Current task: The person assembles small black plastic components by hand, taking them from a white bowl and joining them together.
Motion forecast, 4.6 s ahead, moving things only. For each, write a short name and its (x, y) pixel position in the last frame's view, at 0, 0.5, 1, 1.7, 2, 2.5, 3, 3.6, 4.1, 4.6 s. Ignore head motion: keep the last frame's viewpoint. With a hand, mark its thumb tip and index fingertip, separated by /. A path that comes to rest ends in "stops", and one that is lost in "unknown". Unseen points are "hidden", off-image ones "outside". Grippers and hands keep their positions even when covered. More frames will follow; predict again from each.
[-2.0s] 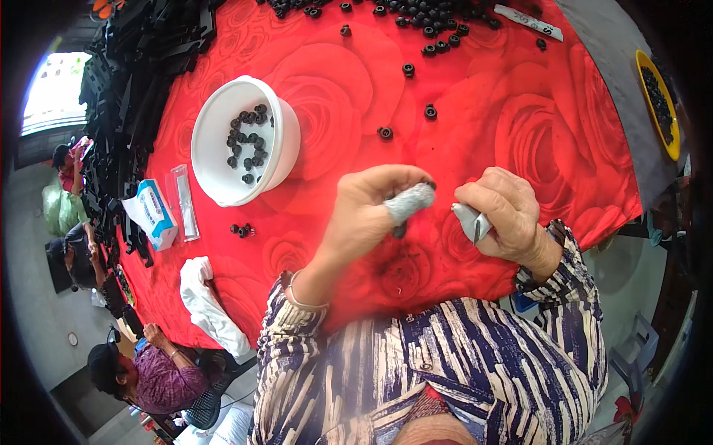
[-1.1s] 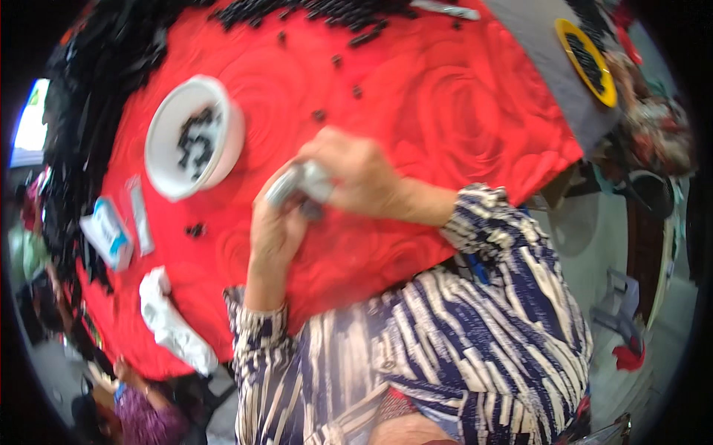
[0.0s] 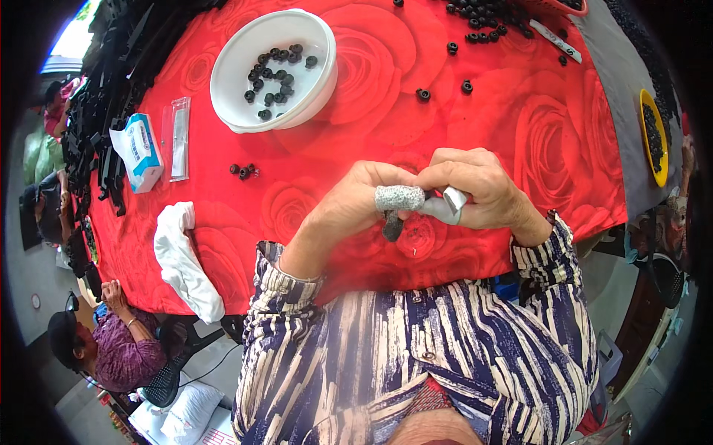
small metal trimming knife: (455, 199) (462, 218) (466, 241) (437, 182) (436, 182) (434, 186) (433, 202) (454, 229) (457, 228) (439, 180)
small round black plastic part: (427, 195) (427, 212) (425, 198) (426, 193) stops
left hand: (413, 194)/(423, 191) (415, 213)/(432, 209) (413, 203)/(429, 190) (416, 200)/(430, 184) (416, 199)/(429, 183) (409, 199)/(427, 184) (407, 193)/(424, 184) (411, 195)/(428, 196) (415, 193)/(428, 180) (409, 197)/(425, 179)
right hand: (424, 208)/(419, 188) (427, 227)/(428, 201) (438, 217)/(435, 194) (444, 194)/(435, 171) (442, 194)/(433, 171) (441, 194)/(434, 177) (441, 208)/(429, 180) (430, 211)/(428, 184) (438, 206)/(436, 184) (444, 193)/(437, 169)

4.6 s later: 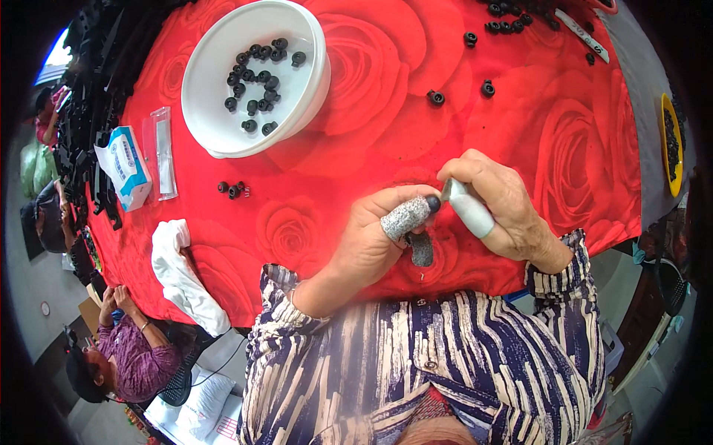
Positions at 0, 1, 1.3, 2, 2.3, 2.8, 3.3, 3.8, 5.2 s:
small metal trimming knife: (448, 189) (446, 184) (468, 201) (475, 250) (478, 244) (475, 262) (464, 197) (446, 196) (480, 237)
small round black plastic part: (432, 202) (432, 197) (440, 204) (446, 237) (445, 229) (438, 217) (433, 209) (437, 210) (450, 210)
left hand: (415, 210)/(433, 187) (415, 207)/(430, 186) (432, 223)/(436, 194) (430, 232)/(442, 222) (428, 228)/(442, 219) (430, 227)/(444, 211) (422, 219)/(437, 199) (421, 216)/(437, 194) (429, 211)/(451, 213)
right hand: (454, 204)/(446, 178) (451, 197)/(448, 173) (442, 222)/(444, 199) (450, 247)/(445, 225) (443, 245)/(441, 215) (461, 235)/(439, 205) (466, 218)/(452, 183) (457, 207)/(445, 183) (444, 229)/(441, 200)

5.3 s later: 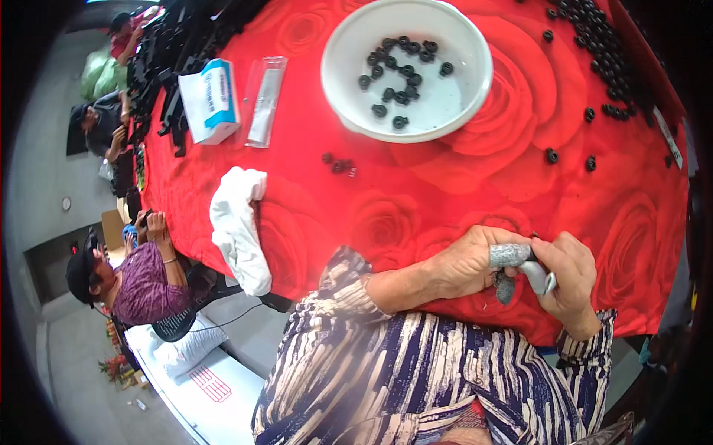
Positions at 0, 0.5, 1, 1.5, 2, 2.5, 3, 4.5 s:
small metal trimming knife: (549, 283) (573, 265) (584, 232) (585, 223) (562, 248) (555, 291) (570, 248) (538, 240)
small round black plastic part: (531, 250) (516, 228) hidden hidden hidden hidden hidden hidden
small round black plastic part: (551, 156) (551, 156) (551, 156) (552, 138) (527, 238) (533, 258) (530, 252) (531, 248)
left hand: (519, 246)/(532, 253) (508, 228)/(518, 218) (469, 134)/(482, 105) (546, 146)/(553, 129) (512, 234)/(517, 219) (517, 256)/(530, 244) (520, 258)/(532, 248) (519, 254)/(531, 239)
right hand: (524, 267)/(534, 243) (547, 232)/(562, 238) (563, 203)/(580, 206) (568, 201)/(585, 198) (531, 252)/(540, 224) (525, 272)/(538, 245) (548, 268)/(555, 228) (542, 252)/(544, 231)

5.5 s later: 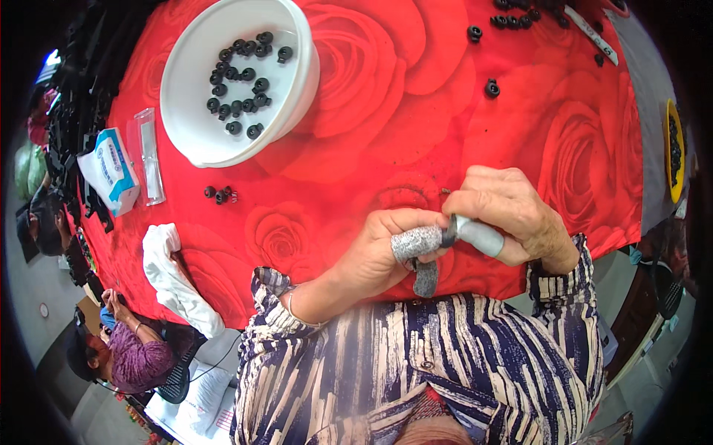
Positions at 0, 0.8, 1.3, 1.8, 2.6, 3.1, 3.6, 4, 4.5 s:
small metal trimming knife: (455, 227) (485, 248) (495, 251) (487, 243) (478, 212) (450, 196) (448, 198) (444, 213) (467, 225)
small round black plastic part: (447, 237) (448, 217) (441, 213) (450, 222) (431, 203) (438, 209) stops
left hand: (427, 236)/(450, 223) (427, 221)/(445, 202) (431, 228)/(437, 198) (430, 226)/(436, 199) (417, 207)/(437, 191) (417, 215)/(437, 191) (416, 213)/(437, 190) (418, 209)/(436, 188) (420, 203)/(440, 188)
right hand: (460, 229)/(455, 214) (449, 230)/(449, 204) (445, 227)/(457, 206) (446, 236)/(454, 208) (459, 231)/(458, 193) (458, 208)/(454, 184) (456, 209)/(453, 184) (455, 214)/(454, 191) (452, 219)/(453, 183)

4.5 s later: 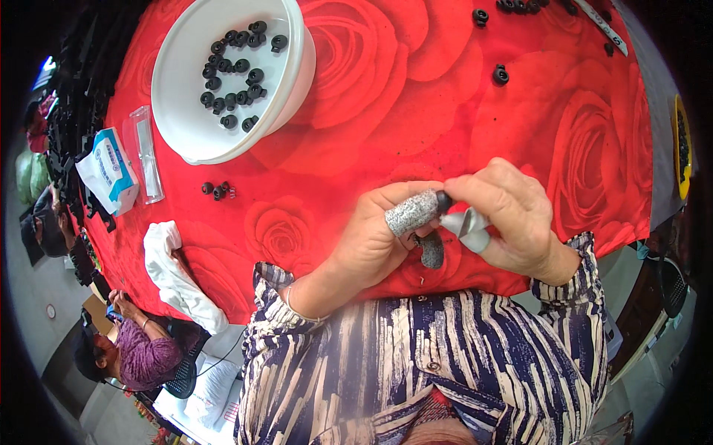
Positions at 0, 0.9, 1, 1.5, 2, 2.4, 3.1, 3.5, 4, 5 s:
small metal trimming knife: (469, 222) (490, 219) (476, 218) (478, 232) (499, 206) (472, 237) (484, 275) (477, 201) (449, 200) (446, 202)
small round black plastic part: (500, 76) (500, 76) (500, 76) (500, 76) (474, 165) (450, 231) (441, 223) (432, 218) (438, 216) (437, 213)
left hand: (420, 198)/(442, 182) (292, 155)/(280, 128) (221, 120)/(202, 99) (466, 88)/(476, 67) (446, 156)/(459, 145) (432, 222)/(445, 209) (432, 231)/(446, 213) (427, 229)/(441, 210) (427, 224)/(444, 203) (423, 220)/(444, 200)
right hand: (454, 215)/(455, 178) (456, 191)/(474, 187) (449, 189)/(466, 185) (459, 195)/(476, 188) (462, 198)/(477, 165) (438, 237)/(434, 207) (452, 233)/(454, 218) (468, 231)/(459, 183) (454, 215)/(448, 184) (455, 210)/(446, 183)

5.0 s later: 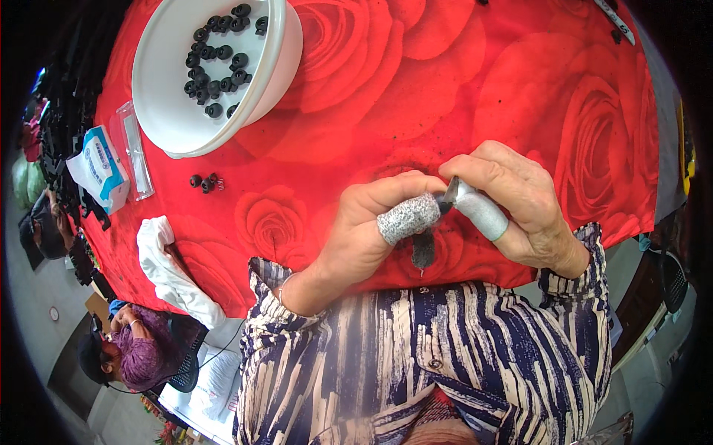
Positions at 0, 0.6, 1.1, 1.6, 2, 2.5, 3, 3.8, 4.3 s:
small metal trimming knife: (451, 190) (476, 200) (463, 248) (461, 237) (497, 201) (476, 178) (469, 169) (544, 101) (528, 108)
small round black plastic part: (442, 204) (438, 193) (441, 191) (441, 181) hidden hidden hidden hidden hidden
handful of round black plastic parts: hidden hidden hidden outside outside outside outside (458, 100) (430, 136)
left hand: (426, 210)/(448, 188) (419, 202)/(439, 176) (419, 192)/(444, 177) (416, 185)/(436, 168) (259, 130)/(245, 98) outside outside (450, 120)/(464, 83) (391, 198)/(361, 135)
right hand: (461, 199)/(451, 170) (462, 202)/(456, 159) (466, 208)/(451, 180) (459, 200)/(453, 184) (466, 165)/(486, 164) (458, 157)/(478, 152) (458, 147)/(478, 142) (520, 81)/(535, 73) (502, 94)/(511, 82)

